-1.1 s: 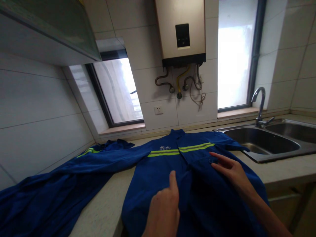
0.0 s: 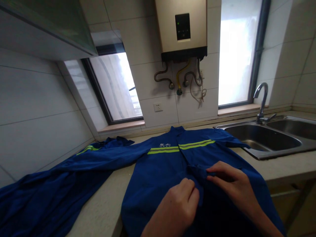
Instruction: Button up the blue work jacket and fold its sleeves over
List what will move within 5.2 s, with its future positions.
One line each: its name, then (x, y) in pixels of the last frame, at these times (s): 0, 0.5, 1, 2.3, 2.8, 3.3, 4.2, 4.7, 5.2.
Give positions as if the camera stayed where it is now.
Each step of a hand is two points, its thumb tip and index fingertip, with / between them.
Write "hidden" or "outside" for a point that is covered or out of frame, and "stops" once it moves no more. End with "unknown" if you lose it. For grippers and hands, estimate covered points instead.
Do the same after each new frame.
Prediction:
blue work jacket with reflective stripes and chest logo: (190, 176) (190, 176) (190, 176) (189, 177) (190, 177) (191, 177) (191, 177) (190, 178) (184, 162)
left hand: (191, 194)/(198, 197) (188, 198)/(194, 187) (190, 196)/(196, 187) (188, 193)/(195, 189) (193, 183)/(197, 184) (192, 175)/(195, 179) (191, 174)/(195, 182) (181, 147)/(181, 150) (175, 143)/(172, 139)
right hand: (208, 178)/(208, 174) (203, 181)/(204, 179) (202, 181)/(203, 179) (198, 189)/(194, 186) (198, 185)/(198, 185) (197, 180)/(195, 181) (197, 181)/(193, 171) unknown

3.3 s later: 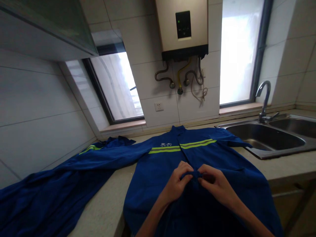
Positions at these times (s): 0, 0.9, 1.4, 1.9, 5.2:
blue work jacket with reflective stripes and chest logo: (193, 176) (193, 176) (192, 178) (185, 161) (185, 161)
left hand: (194, 175)/(196, 178) (192, 174)/(197, 181) (182, 146)/(182, 149) (176, 143)/(173, 139) unknown
right hand: (199, 180)/(197, 180) (199, 181)/(195, 171) unknown

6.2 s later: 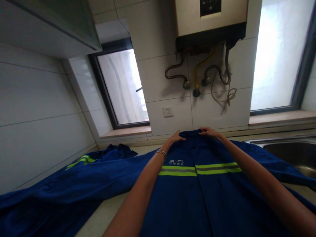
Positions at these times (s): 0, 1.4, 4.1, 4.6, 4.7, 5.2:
blue work jacket with reflective stripes and chest logo: (201, 188) (200, 190) (202, 194) (202, 194) (204, 199) outside
left hand: (186, 139)/(184, 133) (196, 155)/(194, 150) (154, 135)/(154, 134) unknown
right hand: (199, 134)/(198, 132) (196, 147)/(195, 145) (192, 150)/(193, 145) (209, 150)/(204, 141) (220, 163)/(211, 152) (261, 226)/(238, 186)

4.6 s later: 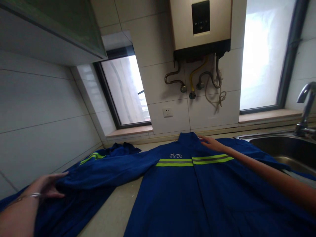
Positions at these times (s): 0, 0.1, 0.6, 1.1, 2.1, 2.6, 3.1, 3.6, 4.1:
blue work jacket with reflective stripes and chest logo: (197, 183) (198, 185) (203, 200) (215, 225) hidden hidden (202, 197) (205, 202) (203, 207)
right hand: (202, 143)/(198, 137) (209, 152)/(202, 144) (229, 185)/(218, 164) (229, 215)/(216, 184) unknown

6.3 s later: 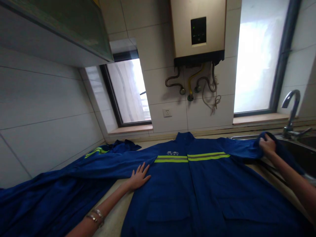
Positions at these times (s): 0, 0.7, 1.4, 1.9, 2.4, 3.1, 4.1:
blue work jacket with reflective stripes and chest logo: (193, 182) (195, 186) (195, 185) (194, 184) (193, 179) (192, 178) (191, 176)
left hand: (151, 176)/(149, 166) (160, 156)/(163, 158) (190, 160)/(192, 153) (142, 180)/(144, 181) (153, 170)/(149, 171) (150, 172)/(149, 173) (167, 196)/(172, 180)
right hand: (261, 136)/(261, 132) (219, 183)/(209, 181) (238, 166)/(227, 158) (241, 162)/(235, 161) (214, 141)/(216, 145) (212, 139)/(214, 142) (202, 145)/(204, 142)

